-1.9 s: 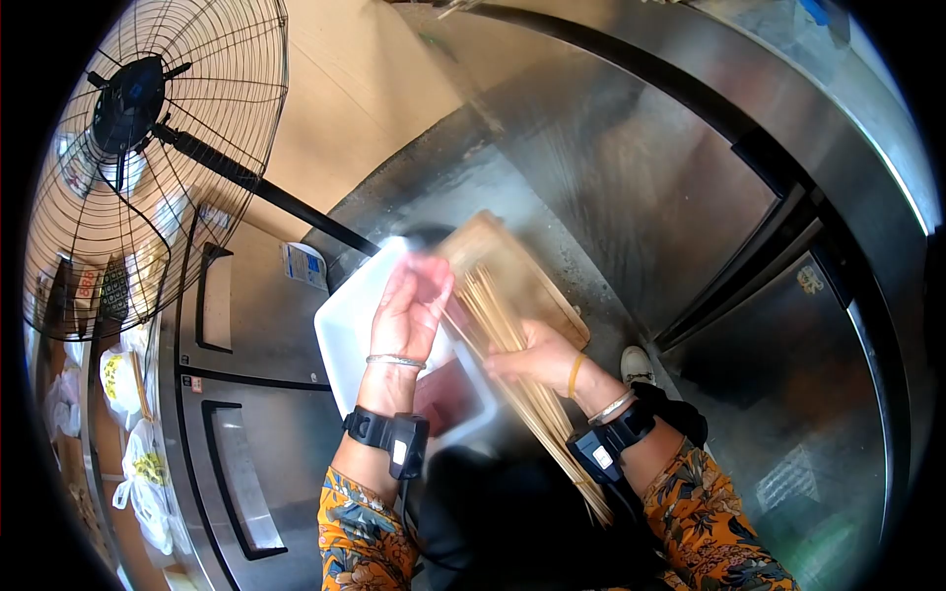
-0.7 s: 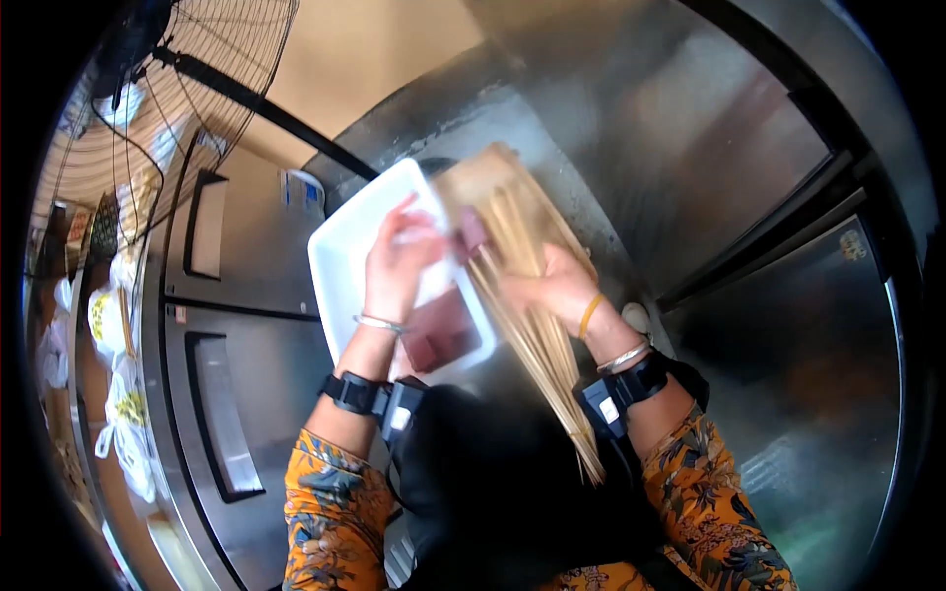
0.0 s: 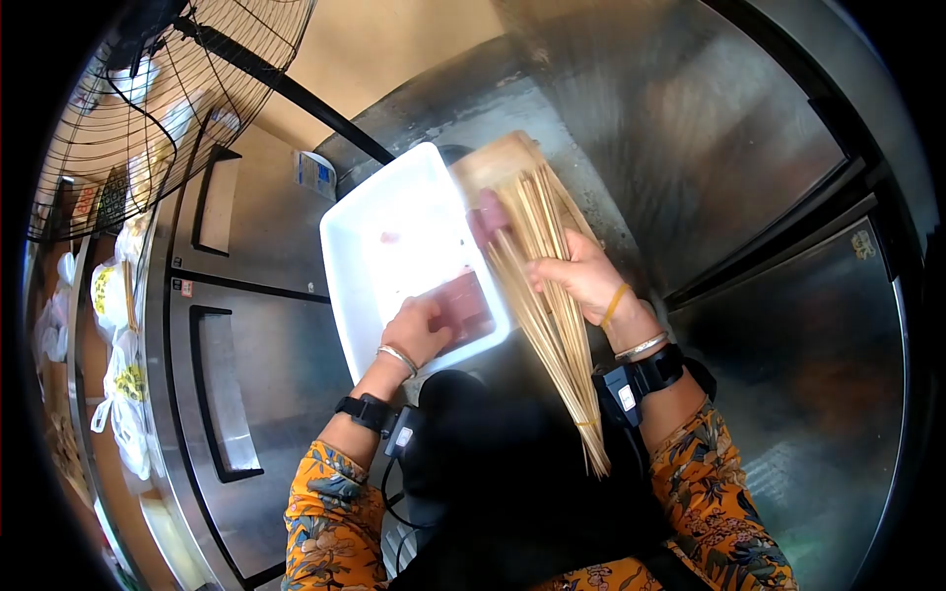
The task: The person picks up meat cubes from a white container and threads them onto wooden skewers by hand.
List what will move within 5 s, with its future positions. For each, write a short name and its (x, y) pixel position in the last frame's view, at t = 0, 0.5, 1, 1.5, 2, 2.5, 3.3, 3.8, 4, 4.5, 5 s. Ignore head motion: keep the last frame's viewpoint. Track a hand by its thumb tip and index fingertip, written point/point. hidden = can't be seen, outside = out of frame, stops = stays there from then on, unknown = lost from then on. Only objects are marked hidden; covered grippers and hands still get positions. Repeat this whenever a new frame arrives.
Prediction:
dark red meat cube: (438, 321) (435, 322) (440, 318) (430, 244) (453, 190) (457, 193) (492, 212) (485, 215) (489, 215) hidden hidden
dark red meat cube: hidden hidden hidden hidden hidden hidden hidden (445, 306) (415, 251) (472, 190) (460, 187)
left hand: (449, 330)/(434, 314) (436, 321)/(433, 300) (441, 327)/(443, 305) (418, 234)/(424, 224) (438, 177)/(444, 174) (453, 177)/(454, 165) (436, 241)/(427, 224) (450, 319)/(443, 313) (406, 254)/(417, 236) (461, 189)/(480, 177) (448, 175)/(462, 168)
right hand: (531, 265)/(533, 250) (531, 265)/(532, 251) (525, 264)/(531, 244) (522, 274)/(527, 258) (519, 280)/(524, 261) (517, 278)/(524, 259) (525, 269)/(529, 249) (532, 265)/(533, 245) (533, 264)/(532, 247) (531, 265)/(532, 249) (530, 272)/(530, 248)

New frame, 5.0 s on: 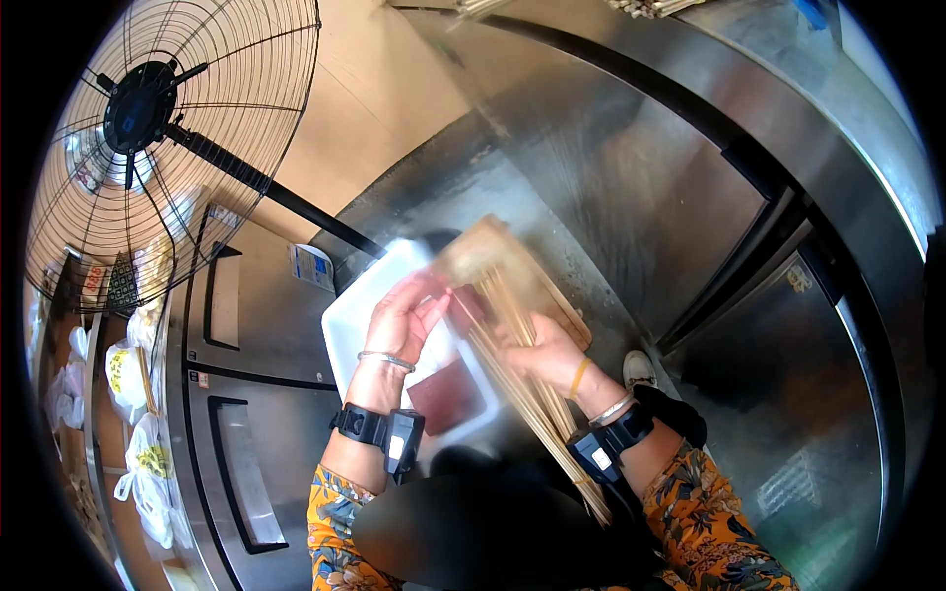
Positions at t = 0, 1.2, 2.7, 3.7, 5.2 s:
dark red meat cube: (430, 287) (443, 298) (477, 298) stops
left hand: (417, 278)/(430, 269) (446, 299)/(440, 273) (430, 386)/(423, 366) (470, 388)/(454, 362) (466, 344)/(461, 344)
right hand: (502, 353)/(500, 331) (495, 355)/(498, 331) (515, 335)/(509, 315) stops

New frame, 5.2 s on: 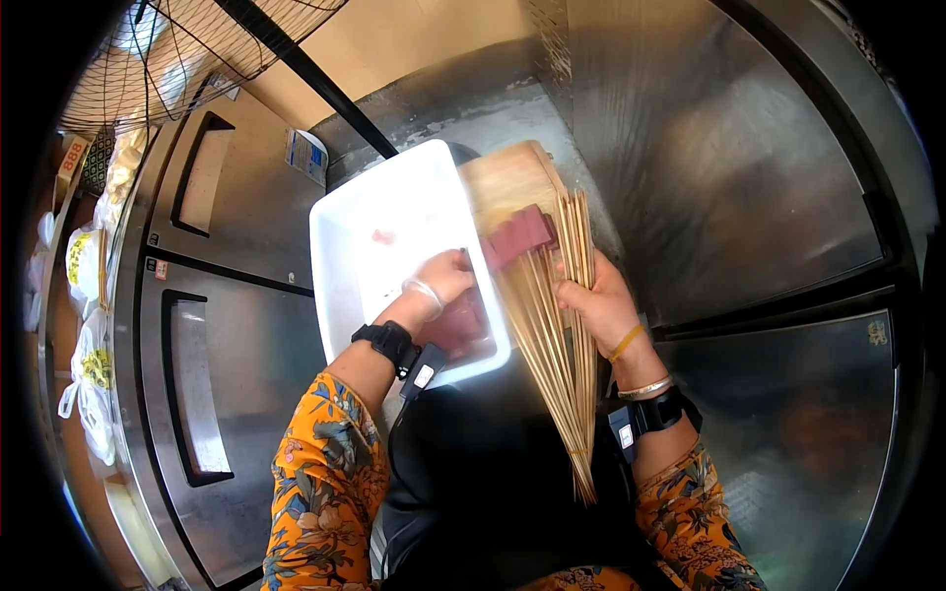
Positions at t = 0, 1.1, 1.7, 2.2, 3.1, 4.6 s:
dark red meat cube: hidden (416, 325) (420, 318) (454, 228) (501, 200) (530, 232)
left hand: (488, 276)/(477, 273) (427, 259)/(415, 229) (413, 320)/(417, 300) (439, 229)/(448, 213) (496, 188)/(500, 175) (527, 242)/(523, 211)

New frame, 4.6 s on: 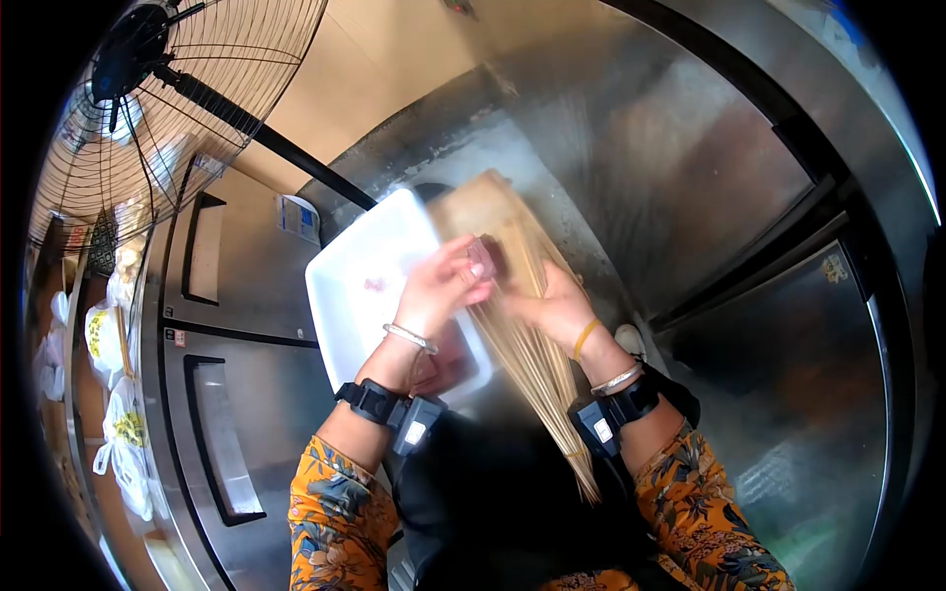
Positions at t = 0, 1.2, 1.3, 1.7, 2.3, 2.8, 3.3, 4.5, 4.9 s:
dark red meat cube: hidden hidden hidden hidden (413, 360) (418, 361) (401, 306) (445, 233) (457, 236)
left hand: (477, 268)/(474, 241) (487, 267)/(479, 232) (488, 270)/(480, 234) (433, 287)/(429, 259) (422, 368)/(415, 351) (423, 376)/(416, 355) (397, 307)/(403, 291) (444, 223)/(445, 209) (456, 234)/(451, 213)
right hand: (503, 298)/(509, 271) (506, 299)/(512, 273) (506, 297)/(512, 270) (518, 294)/(521, 271) (514, 300)/(523, 283) (512, 298)/(520, 281) (507, 302)/(518, 282) stops

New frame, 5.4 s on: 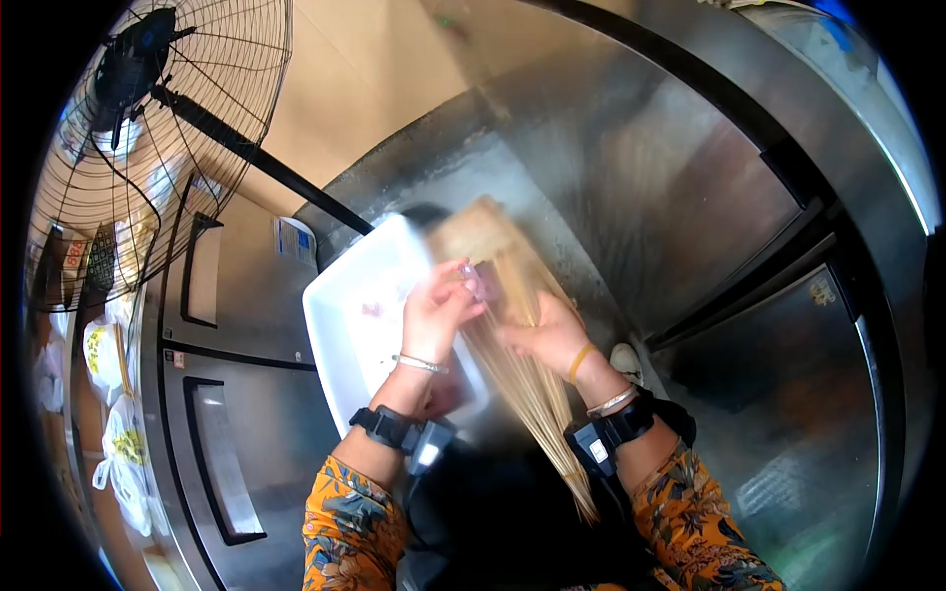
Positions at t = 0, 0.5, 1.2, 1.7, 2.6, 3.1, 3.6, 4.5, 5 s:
dark red meat cube: hidden (416, 396) (420, 384) (403, 364) (443, 256) (451, 262) (472, 281) (481, 281) hidden
dark red meat cube: hidden hidden hidden hidden hidden hidden hidden (414, 378) (408, 322)
left hand: (471, 282)/(465, 261) (423, 411)/(412, 394) (423, 392)/(419, 375) (416, 365)/(408, 355) (430, 248)/(441, 238) (447, 254)/(448, 240) (465, 273)/(463, 257) (424, 384)/(406, 379) (408, 320)/(410, 313)
right hand: (499, 332)/(506, 311) (513, 316)/(510, 307) (504, 326)/(511, 311) (500, 328)/(511, 313) (498, 337)/(503, 317) (498, 335)/(507, 318) (500, 333)/(509, 314) (512, 318)/(509, 308) (509, 323)/(506, 309)

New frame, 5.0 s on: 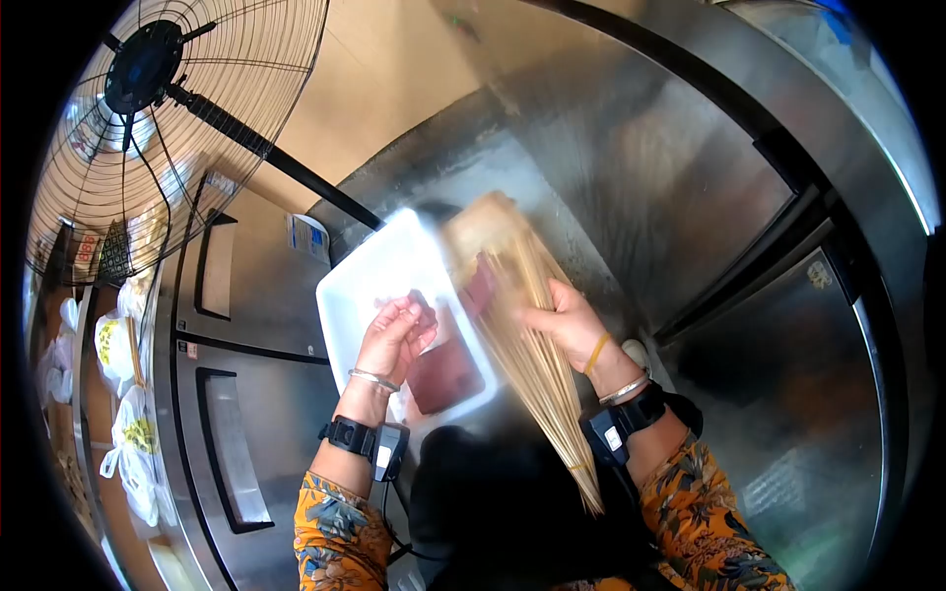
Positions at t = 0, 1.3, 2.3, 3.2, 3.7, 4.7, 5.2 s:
dark red meat cube: (418, 310) (433, 255) (451, 256) (479, 274) (483, 266) hidden hidden
dark red meat cube: hidden hidden hidden hidden hidden (399, 373) (386, 301)
left hand: (418, 308)/(420, 302) (429, 253)/(428, 238) (457, 258)/(453, 238) (470, 276)/(466, 250) (405, 339)/(406, 322) (403, 364)/(410, 364) (372, 305)/(381, 297)
right hand: (517, 310)/(514, 296) (501, 324)/(508, 304) (500, 325)/(509, 306) (503, 322)/(508, 301) (523, 311)/(521, 285) (514, 313)/(519, 300) (508, 316)/(517, 300)

